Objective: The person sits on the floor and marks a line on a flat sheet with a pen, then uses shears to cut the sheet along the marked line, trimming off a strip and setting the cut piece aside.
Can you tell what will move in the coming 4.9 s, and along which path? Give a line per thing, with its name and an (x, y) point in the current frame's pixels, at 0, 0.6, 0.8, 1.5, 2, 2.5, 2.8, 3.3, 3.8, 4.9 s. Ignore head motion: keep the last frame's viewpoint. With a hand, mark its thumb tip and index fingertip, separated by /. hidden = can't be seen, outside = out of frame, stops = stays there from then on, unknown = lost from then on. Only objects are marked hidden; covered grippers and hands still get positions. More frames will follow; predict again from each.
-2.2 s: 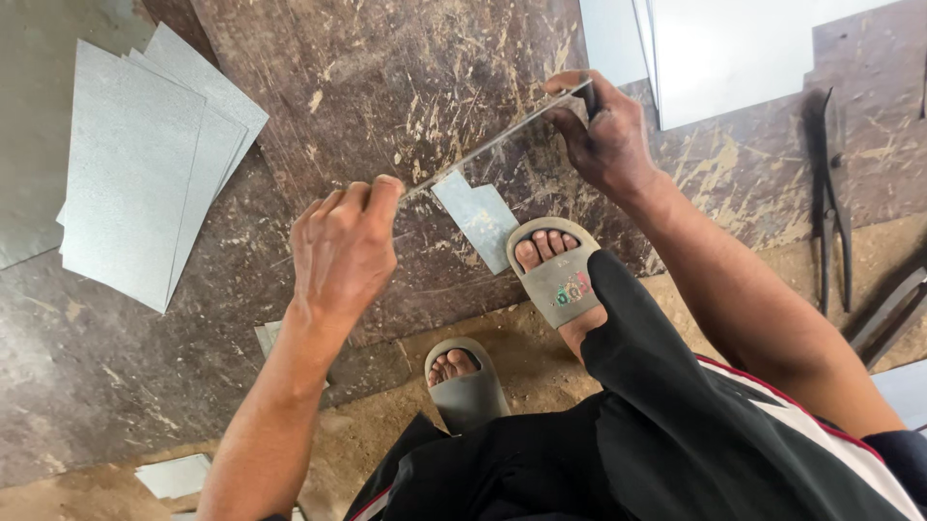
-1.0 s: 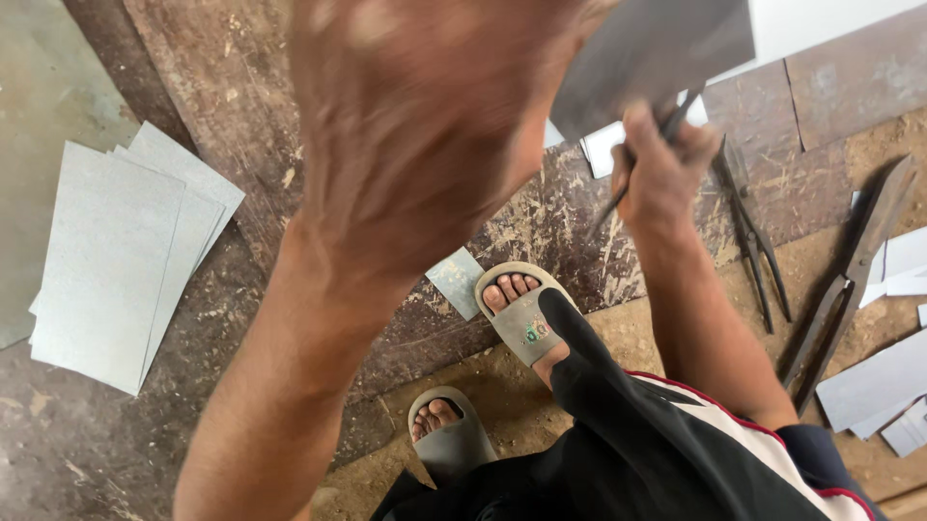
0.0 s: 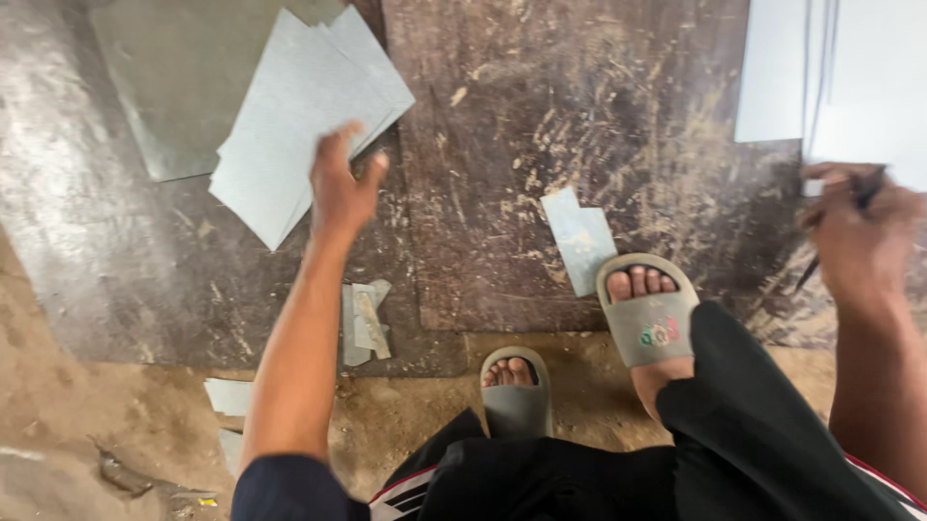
rectangular metal sheet: (297, 127) (291, 126) (279, 125) (500, 176) (491, 188) (507, 177) stops
small notched metal template: (579, 240) (600, 188) (619, 183) (646, 170) (670, 194) (628, 171) (610, 160) (609, 155) (611, 161) (609, 169)
dark pen-like scriber: (837, 232) (668, 213) (696, 220) (684, 149) (693, 137) (702, 123) (704, 155) (718, 164) (734, 174) (683, 247)
left hand: (384, 163)/(358, 124) (324, 151)/(246, 68) (305, 124)/(229, 82) (530, 113)/(519, 79) (579, 182)/(559, 133) (584, 176)/(560, 118) (608, 212)/(580, 136) (604, 202)/(577, 126) (600, 199)/(576, 132) (601, 199)/(603, 142)
right hand: (833, 175)/(818, 180) (599, 228)/(613, 190) (619, 223)/(640, 193) (637, 232)/(645, 203) (693, 215)/(719, 196) (661, 144)/(672, 131) (663, 173)/(688, 177) (644, 196)/(692, 193) (689, 179)/(710, 202) (653, 226)/(664, 253)

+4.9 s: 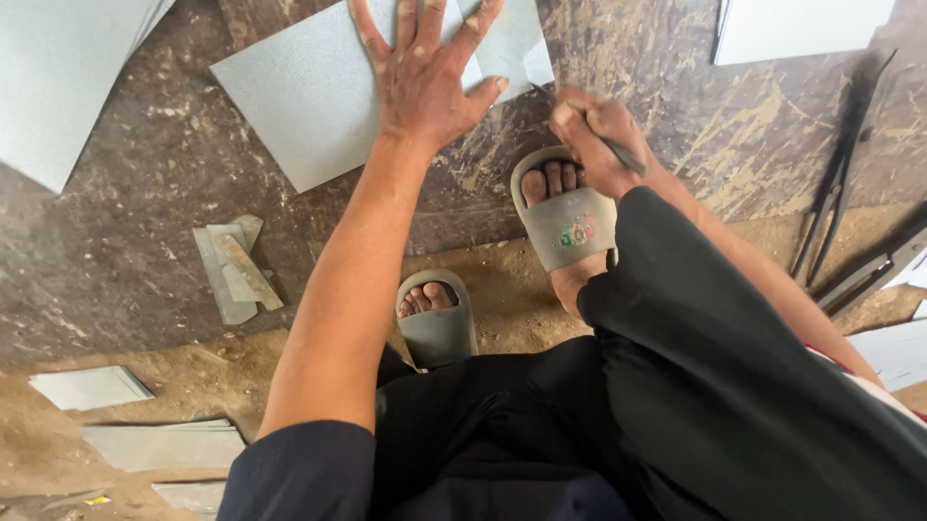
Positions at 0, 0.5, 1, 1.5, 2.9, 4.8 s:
small notched metal template: (507, 36) (504, 27) (501, 19) (503, 25) (496, 22) (514, 58)
dark pen-like scriber: (591, 130) (590, 88) (677, 41) (604, 61) (582, 73) hidden
left hand: (498, 80)/outside (498, 78)/outside (498, 79)/outside (495, 86)/(499, 7) (493, 30)/outside (507, 66)/(507, 6)
right hand: (560, 107)/(571, 139) (560, 71)/(562, 107) (614, 16)/(598, 34) (581, 64)/(592, 91) (547, 80)/(591, 86) unknown

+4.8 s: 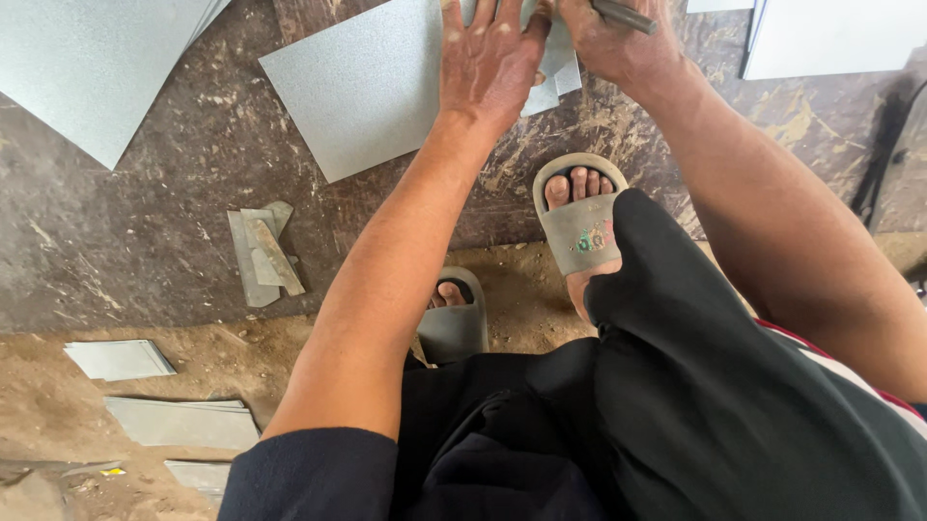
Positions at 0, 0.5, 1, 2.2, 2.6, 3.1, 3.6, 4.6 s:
rectangular metal sheet: (414, 55) (414, 55) (414, 55) (358, 8) (386, 33) (403, 84) (408, 71) (408, 71)
small notched metal template: (545, 65) (549, 61) (549, 44) (609, 24) (603, 29) (596, 59) (521, 45) (534, 36)
dark pen-like scriber: hidden hidden outside (629, 59) (637, 70) (640, 53) (611, 34) (604, 69)
left hand: (537, 72)/(540, 15) (535, 75)/(537, 17) (535, 68)/outside (366, 56)/(392, 70) (487, 102)/(486, 100) (483, 83)/(455, 28) (512, 59)/outside (528, 91)/outside

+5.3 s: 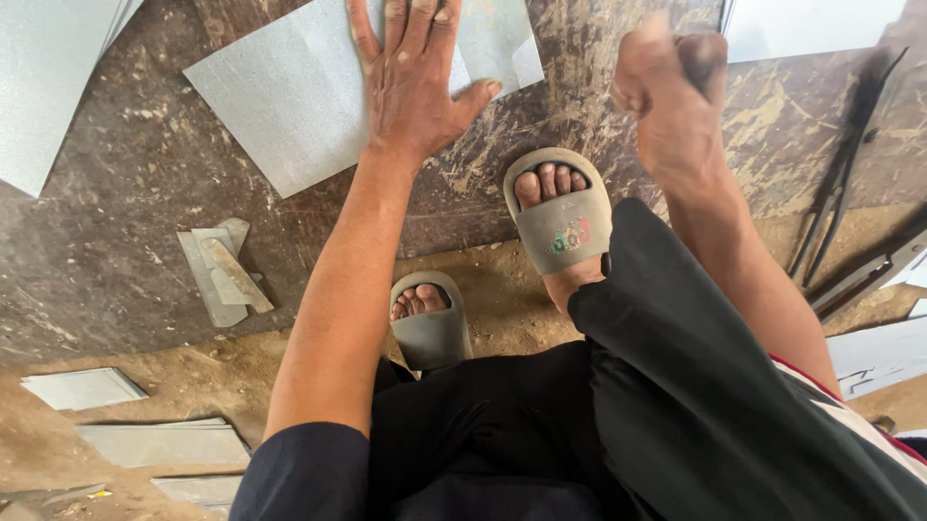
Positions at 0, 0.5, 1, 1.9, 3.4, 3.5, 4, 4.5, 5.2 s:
small notched metal template: (490, 32) (496, 31) (498, 37) (494, 50) (483, 19) (482, 19) (482, 18) (491, 27) (498, 42)
dark pen-like scriber: (574, 87) (578, 113) (584, 143) (660, 42) (567, 41) (566, 38) (562, 38) (655, 43) hidden
left hand: (489, 84)/outside (493, 81)/outside (495, 76)/outside (497, 83)/(472, 20) (480, 12)/outside (482, 11)/outside (476, 18)/outside (484, 66)/(497, 0) (483, 75)/(505, 13)
right hand: (612, 48)/(619, 93) (552, 79)/(541, 107) (541, 114)/(550, 137) (566, 40)/(568, 64) (533, 45)/(568, 63) (531, 46)/(566, 62) (530, 45)/(565, 61) outside/(582, 48) outside

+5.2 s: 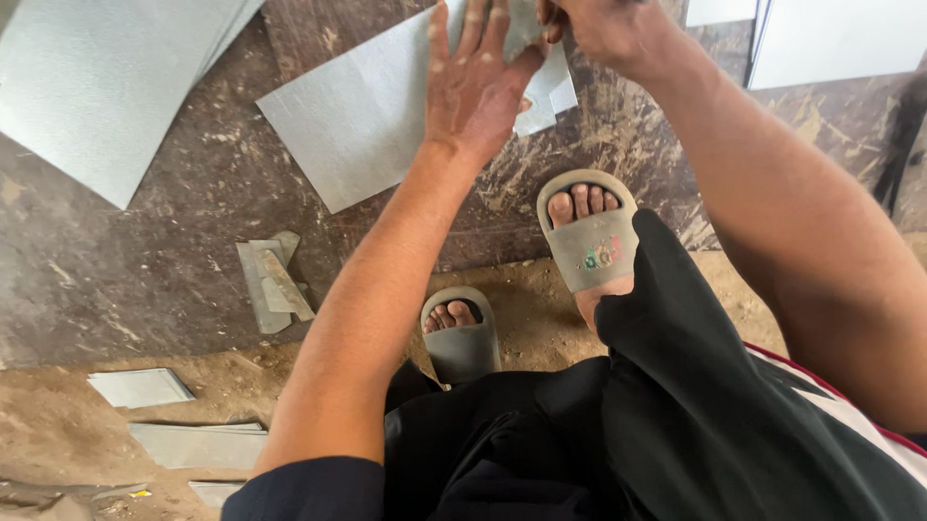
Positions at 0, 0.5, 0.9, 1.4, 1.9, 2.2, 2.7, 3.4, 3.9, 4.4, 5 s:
small notched metal template: (536, 72) (542, 75) (538, 75) (514, 46) (499, 37) (508, 64) (632, 52) (159, 380) outside hidden hidden
dark pen-like scriber: hidden hidden hidden (624, 48) (618, 48) (623, 52) hidden hidden hidden hidden (602, 273)
left hand: (521, 102)/(543, 46) (523, 98)/(542, 37) (524, 101)/(540, 41) (510, 93)/outside (486, 63)/outside (486, 28)/outside (559, 74)/(527, 38) (146, 385)/(124, 386) outside (390, 500)/(376, 509) (336, 399)/(312, 388)
right hand: outside/(536, 14) (541, 2)/(558, 29) unknown

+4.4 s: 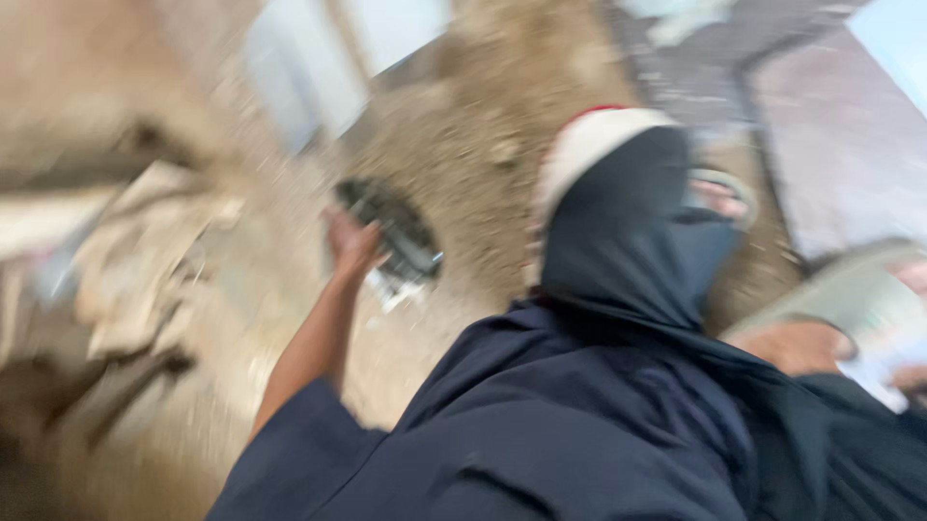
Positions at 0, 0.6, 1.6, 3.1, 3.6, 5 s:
left hand: (366, 218)/(339, 206) (480, 121)/(476, 88) (806, 130)/(796, 161) (824, 269)/(733, 309) (641, 102)/(617, 189) outside

